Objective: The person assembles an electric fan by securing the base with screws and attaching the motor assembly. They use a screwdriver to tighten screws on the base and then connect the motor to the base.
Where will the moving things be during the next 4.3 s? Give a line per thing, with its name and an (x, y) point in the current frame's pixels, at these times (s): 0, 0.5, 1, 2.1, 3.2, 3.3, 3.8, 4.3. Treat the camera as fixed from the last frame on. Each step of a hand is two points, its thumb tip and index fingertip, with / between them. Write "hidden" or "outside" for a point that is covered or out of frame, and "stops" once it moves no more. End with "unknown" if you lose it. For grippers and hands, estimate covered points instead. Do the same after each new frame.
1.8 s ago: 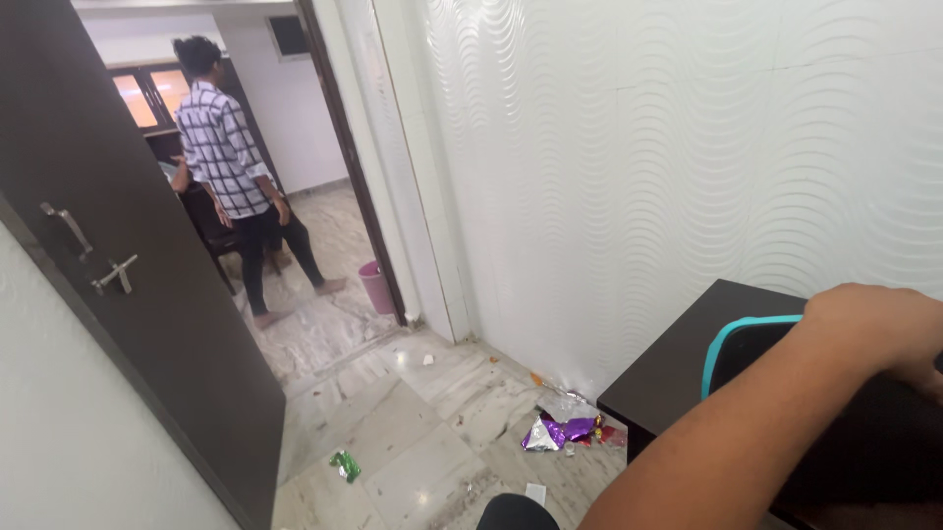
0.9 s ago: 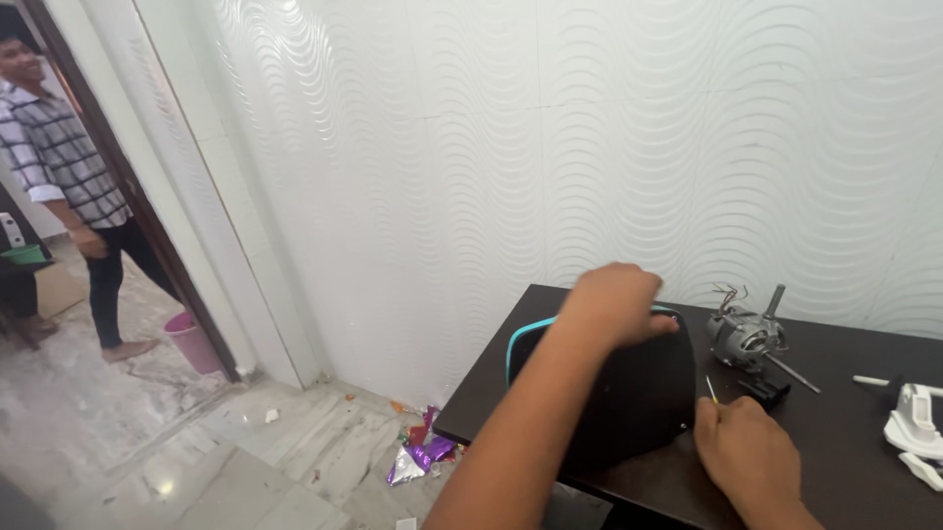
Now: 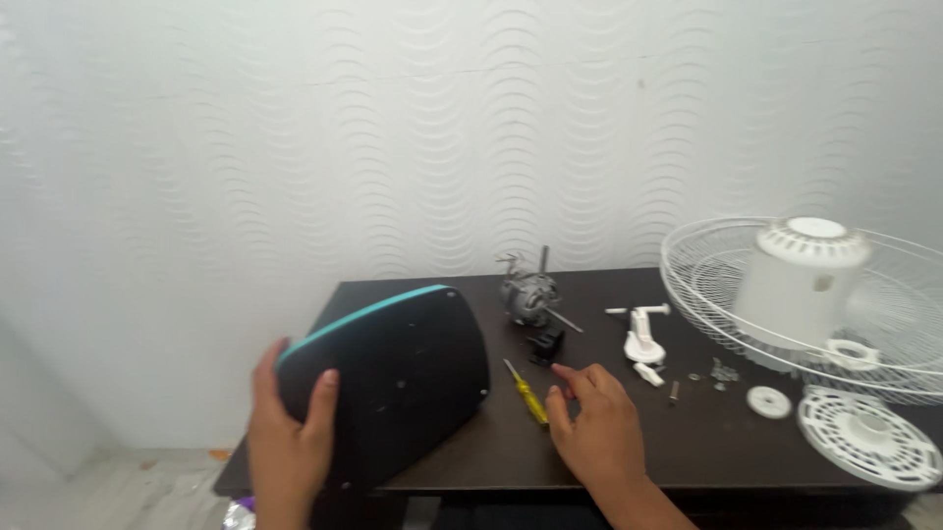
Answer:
left hand: (329, 375)/(281, 346) (335, 396)/(314, 383) (343, 413)/(327, 404) (343, 422)/(321, 397) (338, 425)/(312, 392) (339, 424)/(313, 393) (339, 424)/(322, 407) (341, 424)/(322, 405)
right hand: (557, 390)/(558, 370) (734, 385)/(737, 376) (739, 375)/(741, 366) (715, 366)/(717, 351) (667, 361)/(685, 336) (683, 350)/(692, 335) (728, 388)/(731, 375) (726, 384)/(729, 373)

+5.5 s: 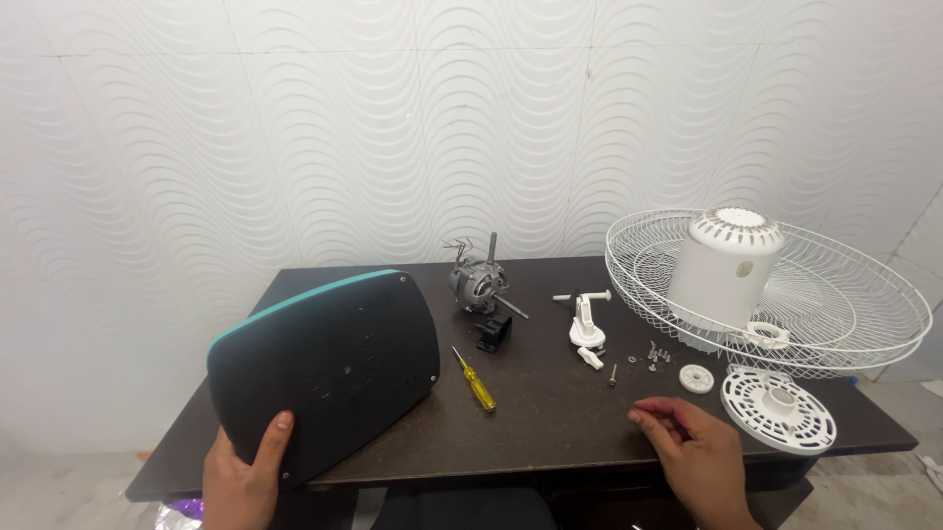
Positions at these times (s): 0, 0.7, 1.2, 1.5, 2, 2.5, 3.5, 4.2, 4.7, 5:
teal fan base with black bottom plate: (339, 371) (336, 375) (349, 359) (336, 374) (333, 359) (321, 338) (335, 328) (337, 319) stops
left hand: (285, 412)/(270, 404) (281, 416)/(262, 404) (285, 387)/(231, 358) (219, 307)/(194, 277) (310, 323)/(301, 335) (271, 369)/(283, 365) (322, 404)/(321, 365) (326, 424)/(322, 357) (326, 429)/(324, 357) (326, 430)/(316, 353)
right hand: (634, 415)/(643, 407) (633, 411)/(640, 412) (649, 403)/(650, 401) unknown

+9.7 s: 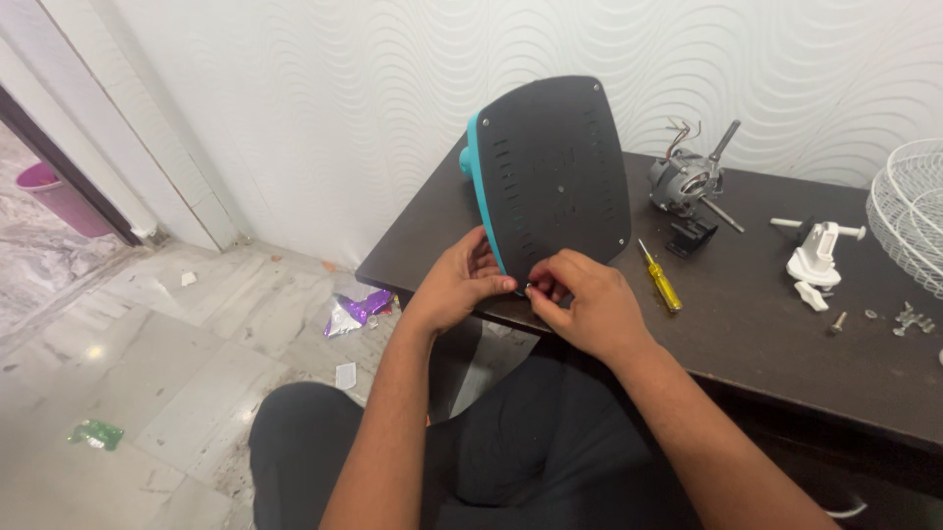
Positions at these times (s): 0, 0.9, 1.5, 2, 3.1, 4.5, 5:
teal fan base with black bottom plate: (557, 185) (552, 184) (552, 184) (547, 185) (538, 191) (494, 167) (483, 167)
yellow screwdriver: (659, 277) (659, 277) (659, 277) (659, 277) (659, 277) (537, 259) (530, 262)
small silver screw: (528, 287) (538, 289) (536, 289) (536, 289) (518, 284) (496, 250) (488, 260)
left hand: (515, 286)/(514, 231) (517, 287)/(512, 224) (518, 287)/(515, 227) (518, 289)/(512, 230) (516, 259)/(507, 252) (493, 241)/(455, 192) (489, 237)/(452, 188)
right hand: (532, 293)/(539, 282) (542, 296)/(548, 283) (542, 293)/(551, 285) (539, 293)/(552, 288) (524, 299)/(534, 296) (543, 274)/(546, 256) (538, 278)/(534, 257)

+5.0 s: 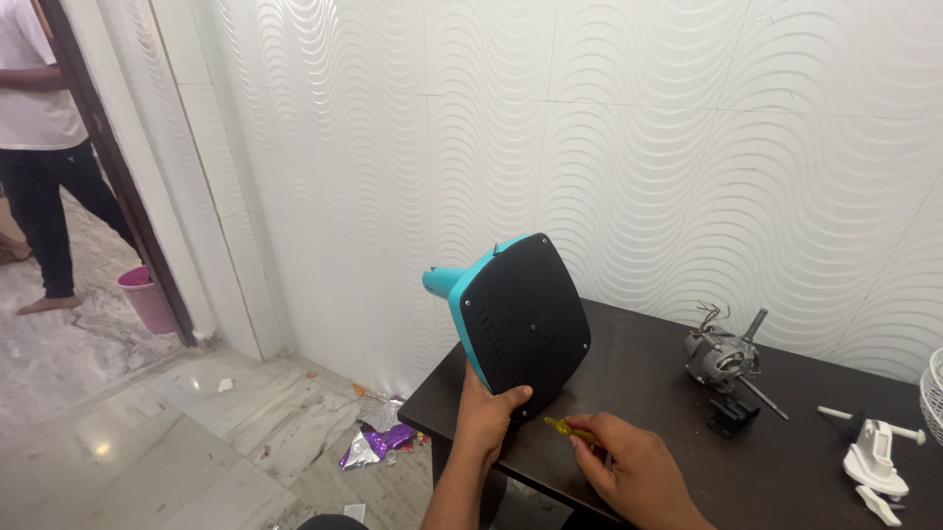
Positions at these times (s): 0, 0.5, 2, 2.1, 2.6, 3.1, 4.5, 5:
left hand: (528, 392)/(497, 338) (530, 394)/(498, 341) (536, 386)/(506, 350) (536, 386)/(506, 349) (537, 387)/(527, 364) (539, 386)/(527, 367) (540, 372)/(518, 371) (543, 377)/(525, 370)
right hand: (574, 443)/(571, 420) (573, 443)/(576, 425) (577, 436)/(584, 423) (577, 432)/(583, 425) (578, 429)/(587, 419) (575, 440)/(576, 418) (558, 423)/(557, 433) (575, 454)/(565, 431)

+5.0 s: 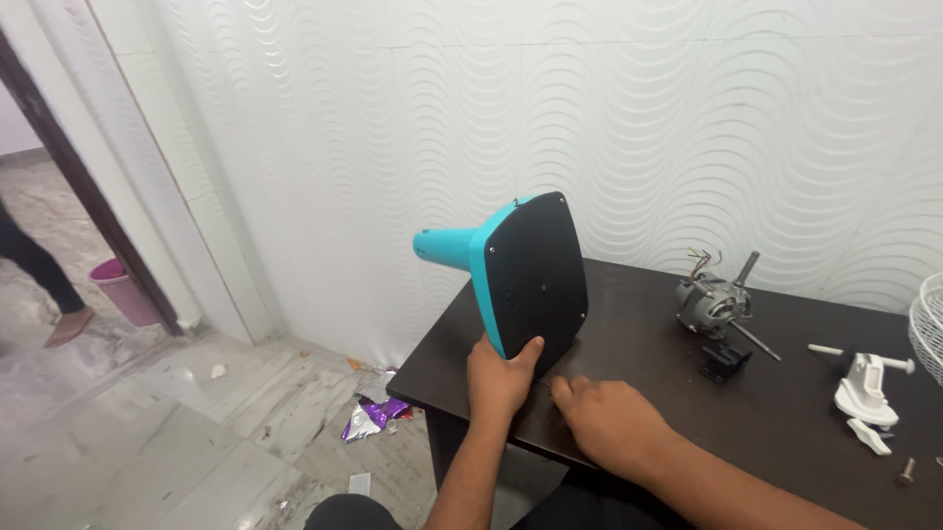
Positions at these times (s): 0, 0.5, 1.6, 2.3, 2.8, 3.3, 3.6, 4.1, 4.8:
teal fan base with black bottom plate: (535, 284) (537, 286) (537, 285) (542, 285) (546, 289) (534, 285) (548, 289) (539, 290) (550, 313)
yellow screwdriver: (561, 386) (547, 390) (545, 382) (544, 386) (541, 390) (549, 383) (558, 376) (659, 346) (621, 363)
left hand: (540, 339)/(521, 333) (537, 339)/(520, 333) (536, 339)/(522, 332) (538, 342)/(523, 333) (539, 340)/(524, 331) (538, 342)/(520, 335) (542, 344)/(525, 332) (538, 347)/(518, 331) (548, 360)/(513, 331)
right hand: (578, 412)/(566, 389) (554, 383)/(539, 403) (544, 388)/(541, 395) (550, 404)/(556, 402) (547, 382)/(534, 401) (550, 396)/(556, 393) (550, 390)/(552, 398) (666, 358)/(651, 347) (608, 365)/(604, 347)

